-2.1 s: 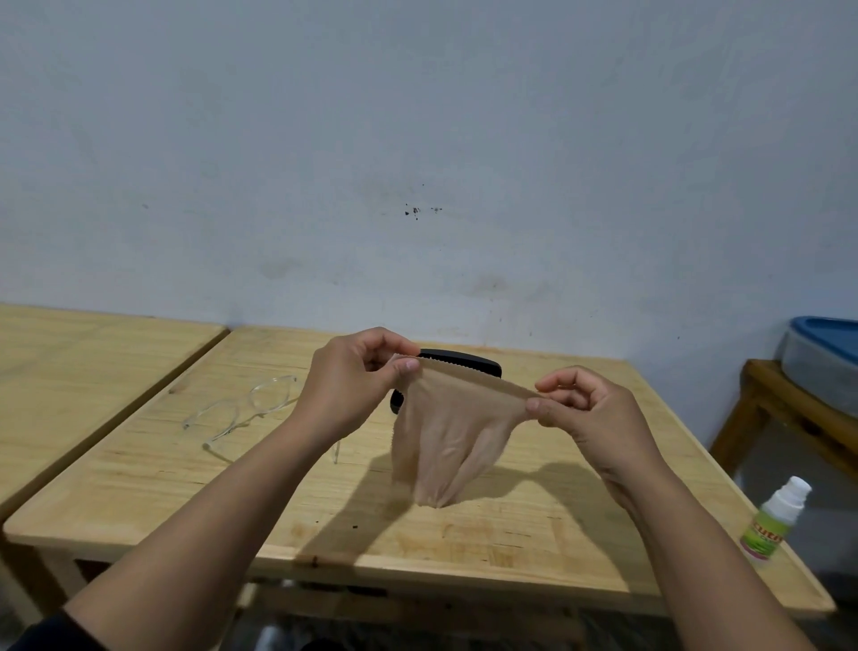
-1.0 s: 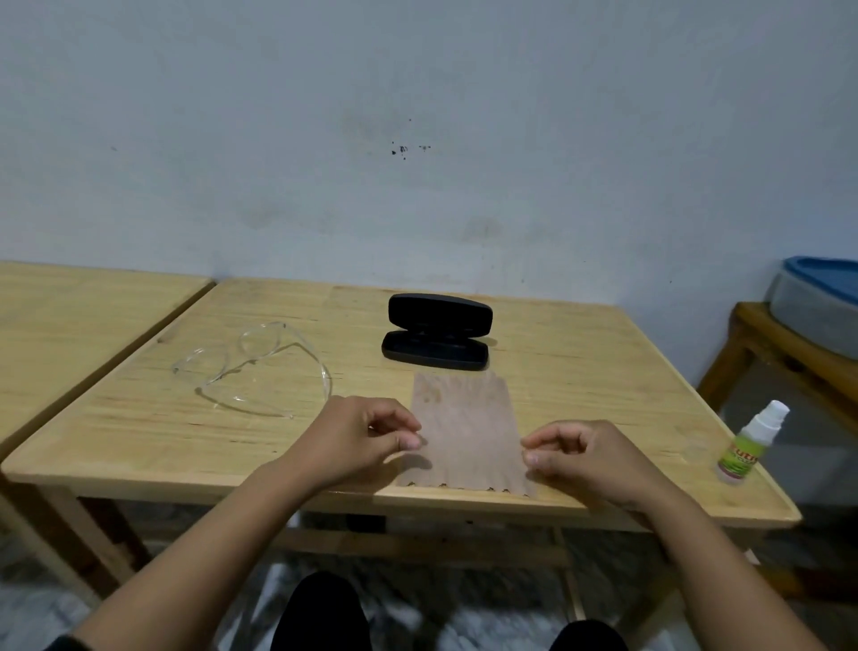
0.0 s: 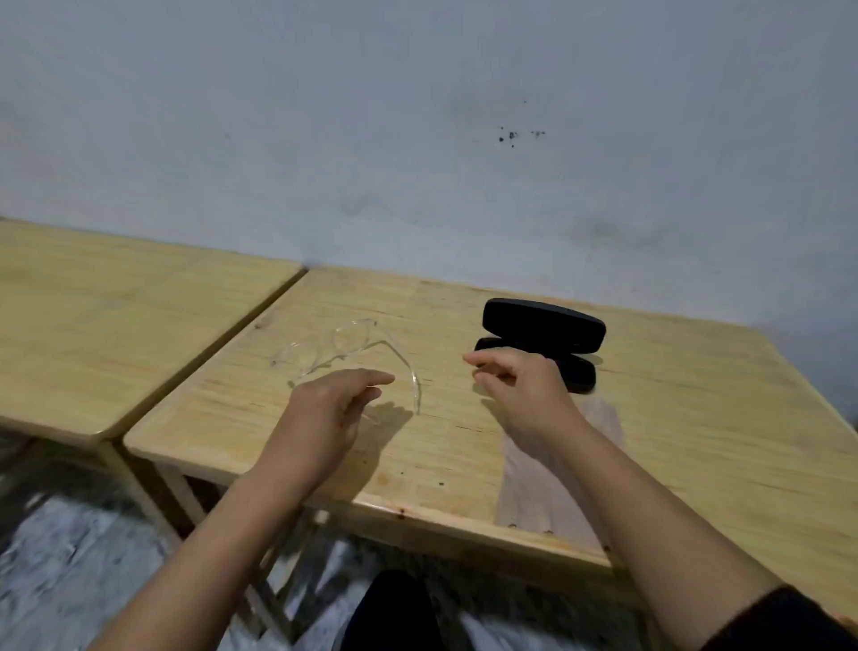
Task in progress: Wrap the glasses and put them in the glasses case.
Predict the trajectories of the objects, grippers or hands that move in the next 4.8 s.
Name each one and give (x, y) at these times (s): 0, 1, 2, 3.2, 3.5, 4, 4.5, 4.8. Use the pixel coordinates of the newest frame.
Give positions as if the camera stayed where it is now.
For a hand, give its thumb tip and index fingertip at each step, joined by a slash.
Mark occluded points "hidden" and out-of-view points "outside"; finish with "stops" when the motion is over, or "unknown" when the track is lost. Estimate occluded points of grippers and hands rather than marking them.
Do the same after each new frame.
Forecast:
beige cleaning cloth: (547, 486) (547, 486) (547, 486) (564, 463) (564, 441) (566, 438) (565, 439) (569, 425)
clear-framed glasses: (332, 349) (421, 376) (572, 448) (576, 399) stops
left hand: (374, 394)/(394, 377) (362, 335)/(371, 323) (522, 393)/(539, 386) (518, 487)/(519, 486) (515, 414)/(516, 421) (483, 377)/(486, 378) (521, 393)/(522, 397) (516, 376)/(524, 388)
right hand: (481, 371)/(463, 355) (493, 317)/(484, 308) (666, 414)/(664, 403) (624, 505)/(621, 507) (629, 451)/(622, 446) (680, 438)/(670, 424) (611, 420)/(612, 419) (625, 401)/(618, 405)

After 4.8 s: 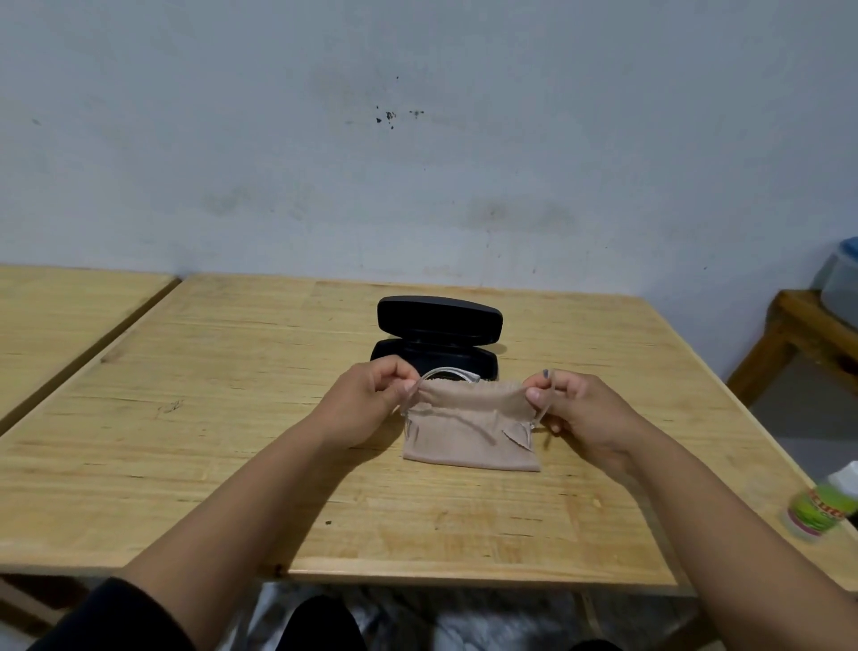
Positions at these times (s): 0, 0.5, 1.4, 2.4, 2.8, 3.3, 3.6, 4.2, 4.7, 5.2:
beige cleaning cloth: (471, 425) (470, 443) (472, 447) (469, 449) (471, 453) (475, 457) (469, 458) (433, 350) (434, 361) (433, 363)
clear-framed glasses: (469, 378) (469, 378) (469, 378) (469, 378) (468, 403) (473, 432) (466, 429) (433, 328) (434, 341) (430, 343)
left hand: (411, 381)/(420, 394) (395, 406)/(395, 406) (405, 424)/(407, 421) (391, 424)/(388, 412) (405, 407)/(414, 396) (427, 414)/(433, 401) (429, 418)/(435, 415) (397, 319)/(401, 319) (402, 329)/(406, 327) (395, 337)/(390, 318)
right hand: (524, 392)/(516, 398) (567, 408)/(556, 406) (542, 443)/(537, 447) (548, 439)/(545, 420) (524, 428)/(517, 419) (523, 421)/(514, 412) (505, 436)/(500, 422) (471, 333)/(466, 333) (469, 343)/(465, 347) (468, 346)/(476, 335)

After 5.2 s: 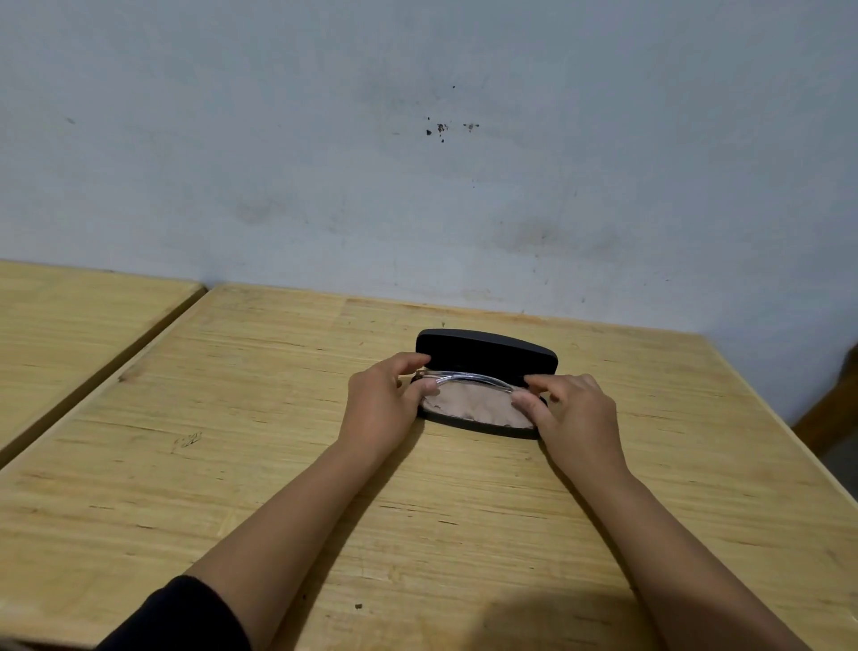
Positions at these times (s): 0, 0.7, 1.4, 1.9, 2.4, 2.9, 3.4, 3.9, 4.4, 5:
black glasses case: (484, 380) (481, 382) (481, 384) (481, 393) (480, 399) (469, 327) (461, 308) stops
left hand: (435, 375)/(430, 352) (437, 417)/(415, 368) (430, 409)/(407, 359) (428, 406)/(403, 360) (426, 409)/(413, 363) (422, 335)/(411, 302) (420, 309)/(411, 284) (424, 306)/(417, 289) (431, 326)/(408, 315) (598, 302)/(562, 277)
right hand: (517, 391)/(524, 376) (559, 371)/(557, 355) (555, 361)/(552, 360) (556, 389)/(554, 374) (539, 423)/(552, 390) (524, 339)/(536, 317) (502, 317)/(517, 302) (499, 325)/(514, 299) (515, 360)/(532, 338) (724, 360)/(745, 319)

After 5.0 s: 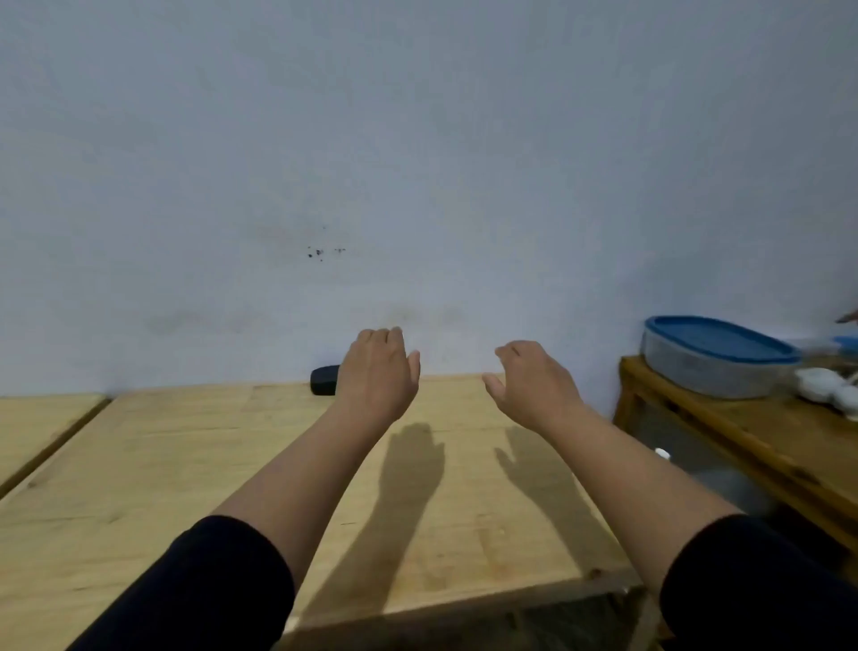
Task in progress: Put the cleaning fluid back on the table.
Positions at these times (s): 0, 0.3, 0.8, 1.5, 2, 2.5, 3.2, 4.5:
spray bottle with green label: (662, 455) (662, 455) (662, 455) (677, 483) (685, 482) (680, 483) (656, 486) (422, 352)
clear bottle cap: hidden hidden (614, 508) (630, 441) (662, 453) (658, 454) (639, 453) (426, 337)
left hand: (413, 345)/(396, 336) (518, 369)/(494, 352) (605, 502)/(582, 464) (640, 444)/(632, 421) (670, 456)/(667, 439) (611, 501)/(598, 473) (597, 492)/(590, 476) (374, 417)/(362, 400)
right hand: (487, 368)/(500, 345) (596, 367)/(610, 337) (661, 490)/(684, 453) (650, 494)/(665, 453) (651, 487)/(675, 436) (633, 495)/(660, 442) (622, 498)/(647, 447) (425, 359)/(434, 341)

